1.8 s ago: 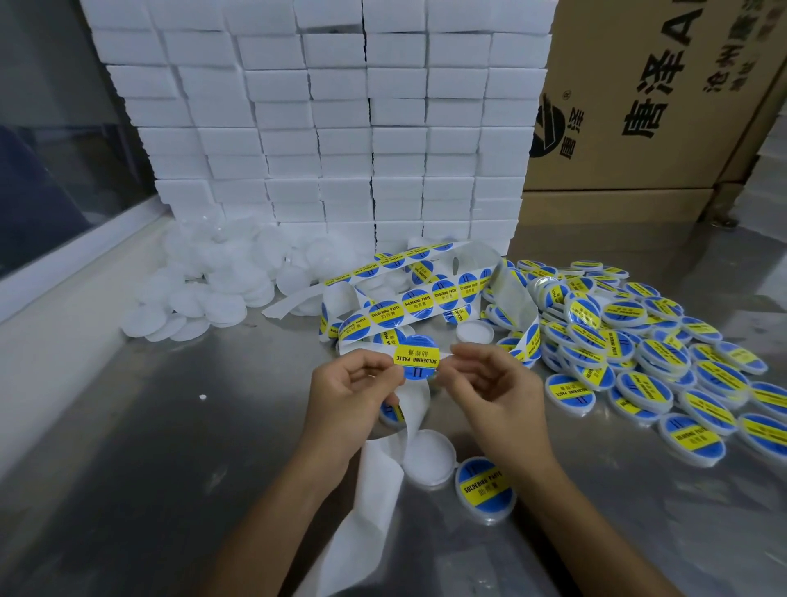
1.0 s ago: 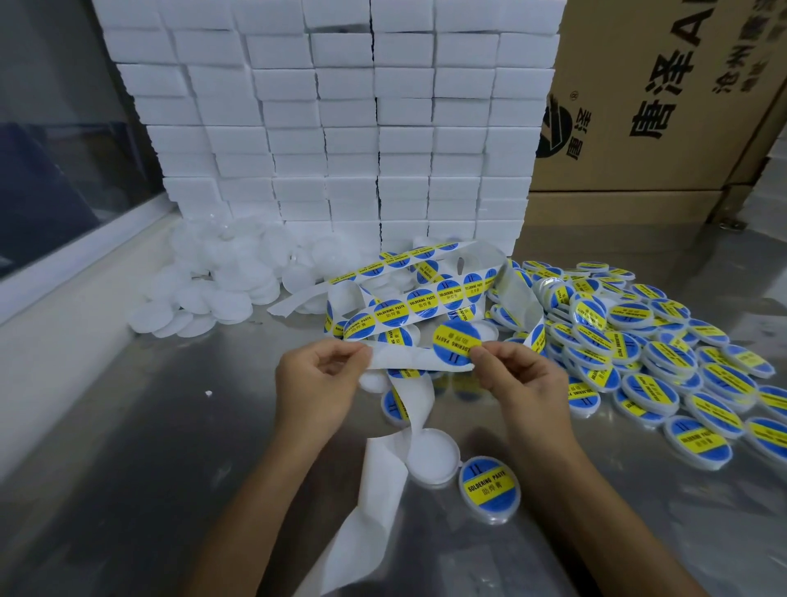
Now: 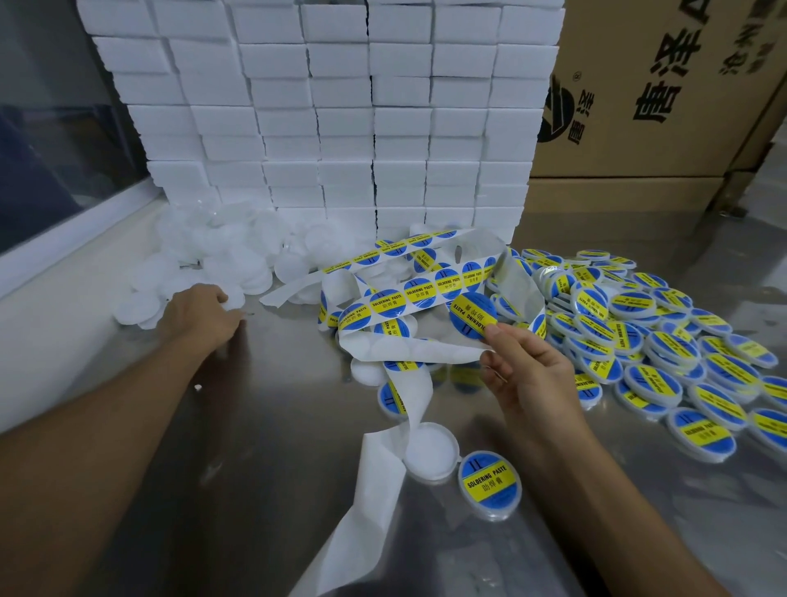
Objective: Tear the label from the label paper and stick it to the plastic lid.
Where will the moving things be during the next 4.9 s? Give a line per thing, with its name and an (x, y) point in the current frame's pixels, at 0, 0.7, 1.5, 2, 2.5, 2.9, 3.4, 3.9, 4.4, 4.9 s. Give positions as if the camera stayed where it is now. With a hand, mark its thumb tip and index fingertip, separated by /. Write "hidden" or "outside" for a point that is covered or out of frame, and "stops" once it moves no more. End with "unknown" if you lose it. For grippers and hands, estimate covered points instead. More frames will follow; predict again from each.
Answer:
round blue and yellow label: (473, 315) (473, 316) (467, 318) (470, 322) (423, 352) (416, 358) (408, 361) (415, 361) (423, 363) (430, 353)
round white plastic lid: (229, 297) (242, 298) (334, 307) (373, 341) (410, 361) (415, 364) (410, 365) (416, 365) (424, 366) (430, 358)
left hand: (241, 311)/(219, 296) (240, 294)/(226, 294) (328, 317)/(318, 309) (358, 347)/(348, 329) (395, 369)/(384, 349) (402, 370)/(394, 354) (401, 362)/(386, 349) (407, 370)/(397, 352) (419, 379)/(406, 362) (410, 373)/(409, 343)
right hand: (486, 331)/(482, 326) (489, 331)/(481, 325) (480, 333)/(474, 334) (488, 330)/(482, 335) (445, 354)/(444, 354) (438, 360)/(437, 359) (425, 371)/(428, 366) (430, 372)/(430, 365) (436, 364)/(441, 360) (426, 366)/(451, 322)

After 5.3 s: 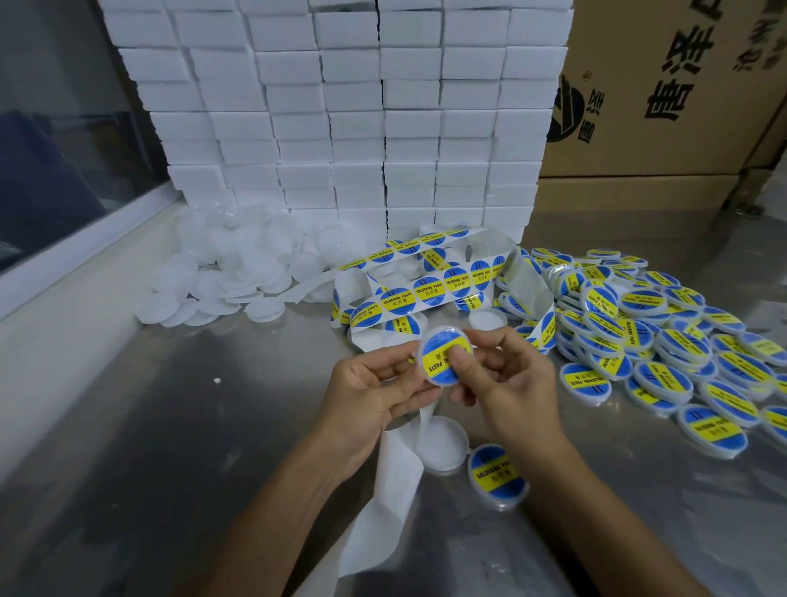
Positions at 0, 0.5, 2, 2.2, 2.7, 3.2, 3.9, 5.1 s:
long label backing strip: (375, 338) (375, 338) (375, 338) (375, 338) (375, 338) (375, 338) (420, 374) (425, 370)
round blue and yellow label: (445, 356) (454, 359) (432, 368) (427, 360) (467, 338) (601, 307) stops
round white plastic lid: (445, 356) (454, 359) (432, 368) (427, 360) (467, 338) (601, 307) stops
left hand: (425, 372)/(428, 341) (436, 376)/(440, 345) (408, 357)/(421, 341) (398, 352)/(405, 339) (409, 347)/(415, 345) (430, 391)/(410, 377) (412, 406)/(434, 332) (411, 378)/(407, 363)
right hand: (451, 353)/(462, 343) (435, 370)/(446, 324) (449, 357)/(443, 347) (432, 375)/(441, 325) (453, 358)/(468, 328) (590, 321)/(615, 325) (443, 370)/(439, 363) (452, 358)/(455, 365)

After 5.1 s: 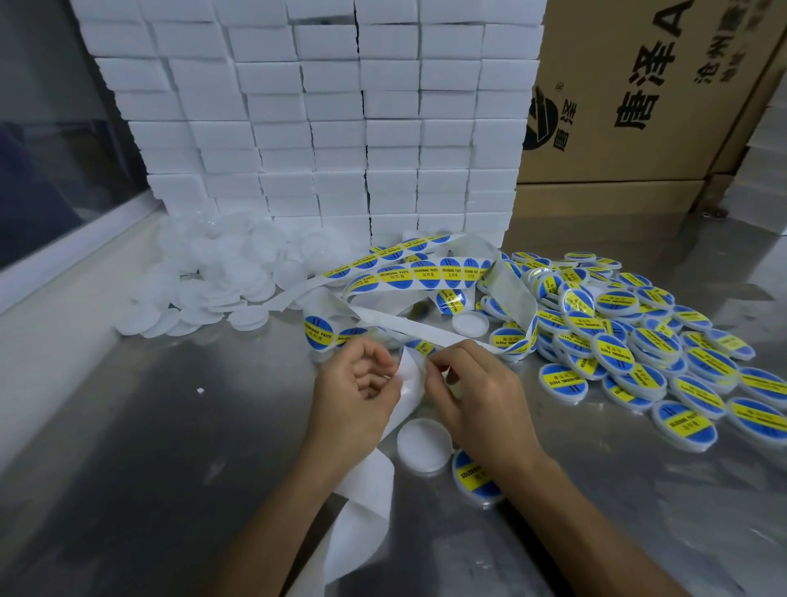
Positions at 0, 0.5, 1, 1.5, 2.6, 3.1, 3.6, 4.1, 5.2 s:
long label backing strip: (408, 373) (387, 372) (365, 336) stops
round blue and yellow label: (421, 348) (466, 331) (462, 316) (464, 315) (451, 301) (439, 311) (430, 309) (451, 327) (407, 357)
round white plastic lid: (248, 316) (248, 316) (248, 316) (263, 316) (393, 344) (416, 352) (403, 362) (379, 349) (396, 358)
left hand: (396, 382)/(390, 367) (371, 371)/(364, 361) (277, 334)/(257, 308) (270, 317)/(251, 314) (391, 357)/(380, 318) (407, 363)/(383, 326) (388, 367)/(384, 362) (371, 362)/(368, 351) (386, 369)/(380, 351)
right hand: (435, 361)/(438, 367) (487, 340)/(484, 341) (476, 337)/(475, 331) (478, 339)/(479, 327) (445, 340)/(434, 327) (436, 347)/(432, 360) (434, 363)/(427, 347) (472, 336)/(474, 317) (430, 359)/(428, 354)

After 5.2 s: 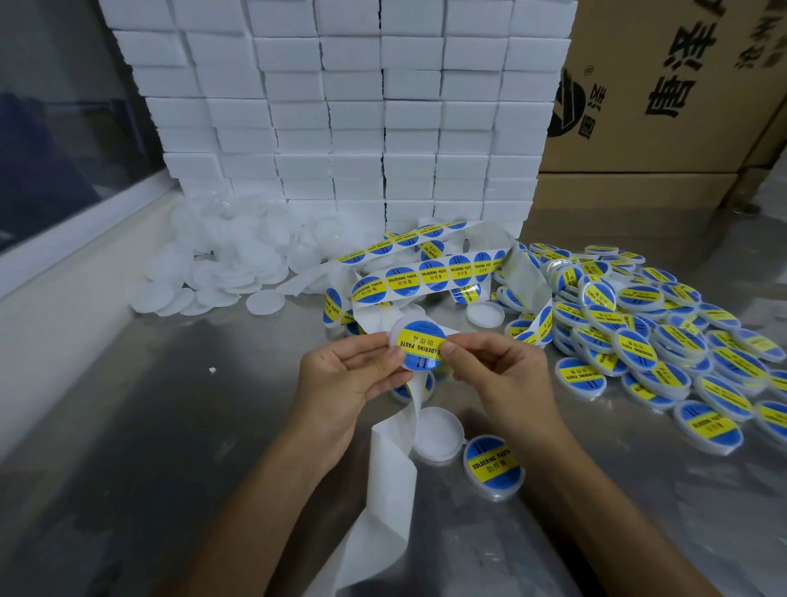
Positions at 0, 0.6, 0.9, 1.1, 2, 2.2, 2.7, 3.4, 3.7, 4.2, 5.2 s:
long label backing strip: (379, 320) (379, 320) (379, 320) (379, 320) (379, 320) (379, 320) (379, 320) (379, 320) (379, 320) (407, 362) (430, 356)
round blue and yellow label: (422, 345) (421, 348) (424, 349) (430, 352) (441, 352) (440, 346) (449, 359) (423, 359) (422, 354) (545, 312) (613, 321)
round white plastic lid: (416, 342) (419, 347) (422, 348) (429, 351) (439, 351) (439, 345) (447, 359) (423, 359) (422, 354) (545, 312) (613, 321)
left hand: (400, 356)/(394, 338) (405, 357)/(396, 338) (410, 360)/(402, 342) (421, 367)/(413, 344) (424, 360)/(446, 327) (423, 355)/(441, 323) (436, 370)/(444, 340) (409, 345)/(412, 339) (408, 345)/(403, 341) (422, 362)/(402, 352) (441, 386)/(431, 337)
right hand: (445, 348)/(443, 342) (443, 350)/(441, 342) (443, 350)/(444, 343) (443, 351)/(445, 345) (454, 339)/(447, 318) (431, 351)/(439, 318) (442, 349)/(439, 340) (437, 353)/(437, 339) (428, 358)/(432, 328) (523, 320)/(540, 312) (433, 360)/(436, 337)

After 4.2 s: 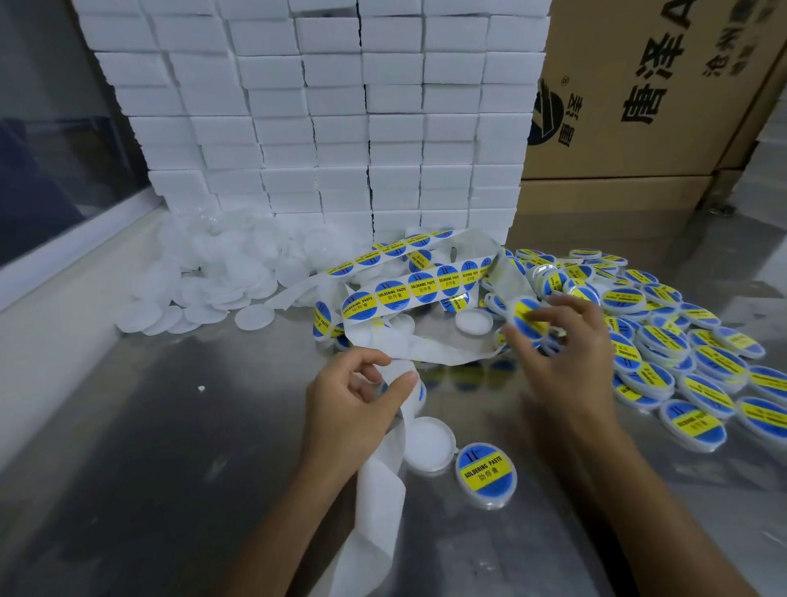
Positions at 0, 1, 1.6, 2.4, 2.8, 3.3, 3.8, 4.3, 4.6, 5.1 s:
long label backing strip: (396, 373) (419, 366) (396, 380) (399, 371) (397, 410) stops
round blue and yellow label: (530, 319) (594, 325) stops
round white plastic lid: (530, 319) (594, 325) stops
round blue and yellow label: hidden hidden (398, 347) (436, 349) (475, 316) (449, 319) (453, 327) (456, 302) (439, 312) (445, 333)
round white plastic lid: (255, 318) (255, 318) (255, 318) (255, 318) (255, 318) (267, 325) (305, 328) (390, 343) (422, 348) (407, 343)
left hand: (412, 373)/(392, 363) (430, 397)/(419, 347) (387, 369)/(378, 342) (388, 379)/(388, 360) (303, 348)/(289, 331) (268, 333)/(266, 337) (289, 351)/(299, 345) (352, 334)/(364, 328) (404, 363)/(398, 342) (391, 357)/(385, 342)
right hand: (509, 326)/(526, 318) (422, 371)/(424, 347) (411, 382)/(404, 360) (460, 351)/(456, 357) (476, 332)/(472, 329) (467, 340)/(467, 322) (469, 340)/(473, 323) (443, 346)/(464, 317) (433, 359)/(449, 326) (464, 335)/(461, 336)

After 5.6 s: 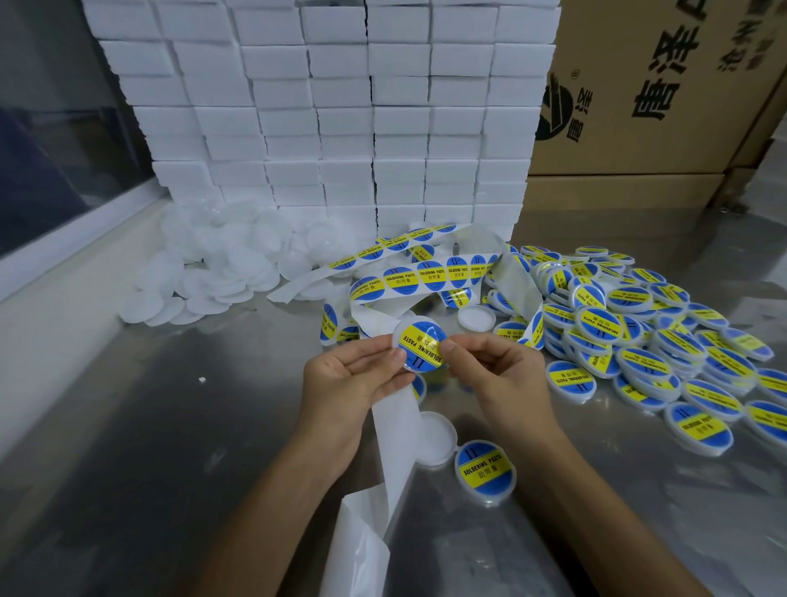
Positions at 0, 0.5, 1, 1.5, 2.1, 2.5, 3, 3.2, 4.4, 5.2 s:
long label backing strip: (395, 409) (395, 409) (395, 409) (395, 409) (395, 409) (395, 409) (395, 409) (395, 409) (384, 360) (419, 380)
round blue and yellow label: (423, 346) (422, 347) (433, 351) (435, 346) (441, 362) (427, 367) (436, 373) (421, 356) hidden hidden
round white plastic lid: (418, 343) (421, 346) (431, 349) (435, 344) (441, 361) (429, 366) (436, 373) (423, 356) hidden hidden
left hand: (402, 355)/(394, 339) (405, 354)/(398, 339) (425, 367)/(416, 349) (423, 362)/(428, 325) (425, 371)/(435, 338) (407, 360)/(425, 336) (416, 367)/(425, 346) (402, 351)/(402, 337) (376, 378)/(374, 338) (404, 361)/(408, 343)
right hand: (443, 346)/(441, 343) (441, 347)/(442, 344) (441, 348)/(446, 341) (437, 350)/(440, 320) (453, 341)/(457, 355) (445, 346)/(455, 363) (446, 344)/(444, 353) (410, 376)/(424, 331) (527, 305)/(524, 297) (417, 365)/(422, 334)

